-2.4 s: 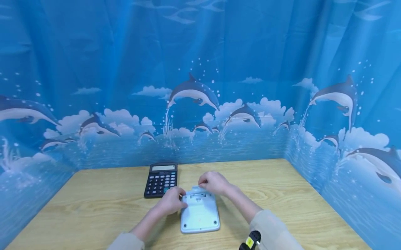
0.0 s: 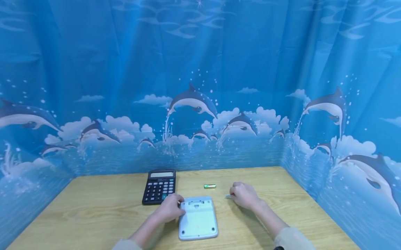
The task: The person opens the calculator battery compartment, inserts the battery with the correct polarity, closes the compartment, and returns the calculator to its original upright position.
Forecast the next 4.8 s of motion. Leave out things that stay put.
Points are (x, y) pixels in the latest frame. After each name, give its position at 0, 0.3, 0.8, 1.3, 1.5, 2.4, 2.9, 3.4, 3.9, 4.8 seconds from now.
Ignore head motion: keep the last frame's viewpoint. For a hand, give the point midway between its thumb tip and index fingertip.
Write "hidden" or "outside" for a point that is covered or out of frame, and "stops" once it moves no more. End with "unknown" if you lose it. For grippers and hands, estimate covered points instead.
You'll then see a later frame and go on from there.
right hand: (231, 196) (232, 197) (234, 199) (235, 200) (236, 201) (229, 195) (223, 190) (218, 185) (213, 185) (210, 188)

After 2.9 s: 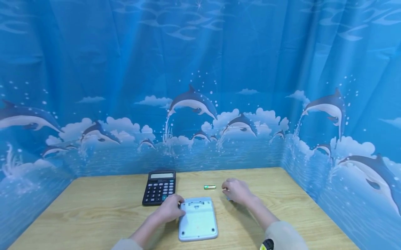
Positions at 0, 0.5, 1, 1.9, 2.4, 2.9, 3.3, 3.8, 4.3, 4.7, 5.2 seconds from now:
green battery: (210, 187) (210, 187) (210, 187) (207, 187) (208, 189) (211, 187) (212, 187) (213, 188) (211, 193) (210, 192) (206, 194)
right hand: (223, 191) (218, 186) (213, 186) (210, 189) (210, 191) (212, 190) (212, 191) (212, 191) (211, 194) (209, 194) (203, 195)

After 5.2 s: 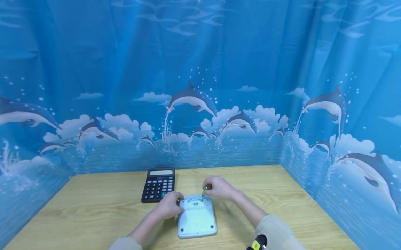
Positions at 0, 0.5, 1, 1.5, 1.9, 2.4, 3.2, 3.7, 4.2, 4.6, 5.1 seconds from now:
green battery: (205, 192) (199, 192) (199, 195) (198, 196) (198, 195) (195, 196) hidden hidden hidden hidden hidden
right hand: (202, 193) (197, 192) (196, 193) (195, 195) (194, 197) (191, 199) (187, 198) (186, 201) stops

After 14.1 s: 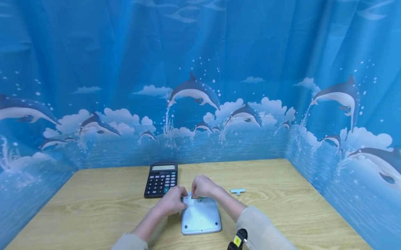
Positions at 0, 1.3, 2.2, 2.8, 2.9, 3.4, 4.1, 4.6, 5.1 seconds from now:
light blue battery cover: (237, 191) (237, 191) (237, 191) (236, 193) (236, 193) (233, 191) (234, 192) (231, 187) (220, 188)
right hand: (192, 197) (204, 194) (232, 192) (240, 196) (240, 196) (237, 196) (237, 193) (233, 189) (222, 189)

